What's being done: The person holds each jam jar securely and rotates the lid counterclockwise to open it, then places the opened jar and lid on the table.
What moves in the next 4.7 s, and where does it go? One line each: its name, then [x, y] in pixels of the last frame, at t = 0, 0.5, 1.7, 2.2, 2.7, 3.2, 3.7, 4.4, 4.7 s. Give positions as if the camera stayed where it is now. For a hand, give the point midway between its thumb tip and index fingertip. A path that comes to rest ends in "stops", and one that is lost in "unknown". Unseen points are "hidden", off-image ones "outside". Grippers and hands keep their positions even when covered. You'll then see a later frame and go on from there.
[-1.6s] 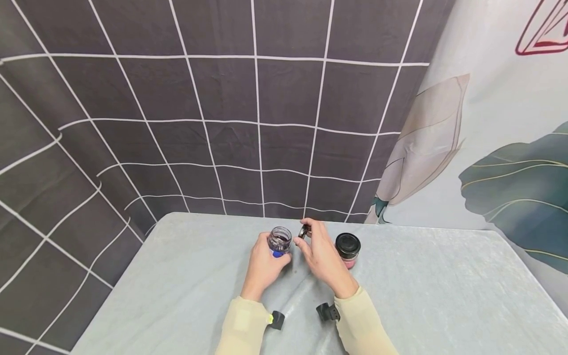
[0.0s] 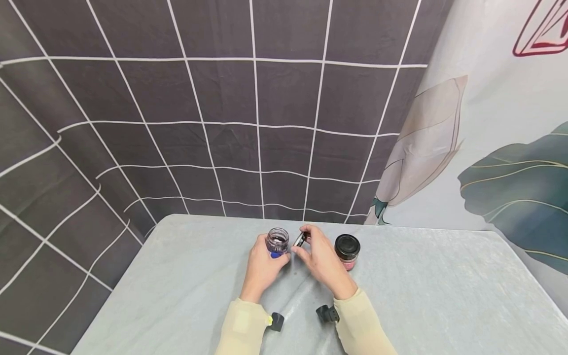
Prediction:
black jar lid with white inside: [301, 239] [300, 241] [299, 247] [299, 249] [299, 251] stops
right hand: [300, 240] [301, 240] [301, 246] [301, 249] [300, 252] stops

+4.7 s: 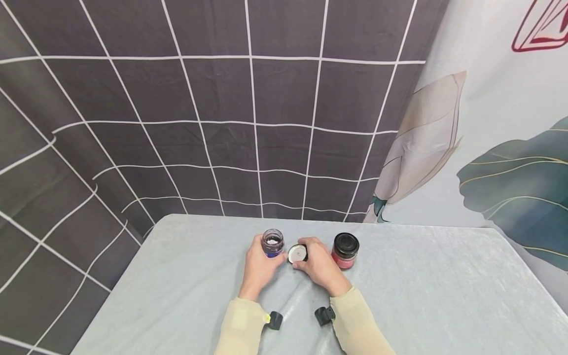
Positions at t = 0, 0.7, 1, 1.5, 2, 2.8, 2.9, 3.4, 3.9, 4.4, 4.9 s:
left hand: [281, 247] [280, 248] [281, 248] [280, 248] [280, 248] [280, 241] [280, 240] [279, 236] [279, 234] [282, 233] [284, 233]
right hand: [299, 255] [299, 254] [299, 254] [299, 254] [298, 253] [299, 246] [300, 245] [300, 241] [301, 237] [302, 236] [307, 236]

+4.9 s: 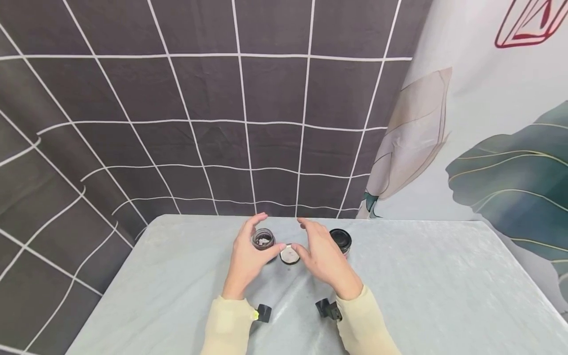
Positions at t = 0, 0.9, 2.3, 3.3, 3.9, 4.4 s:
left hand: [277, 230] [286, 231] [300, 237] [311, 245] [319, 245] [327, 248]
right hand: [300, 232] [312, 226] [326, 226] [334, 226] [336, 228] [338, 228]

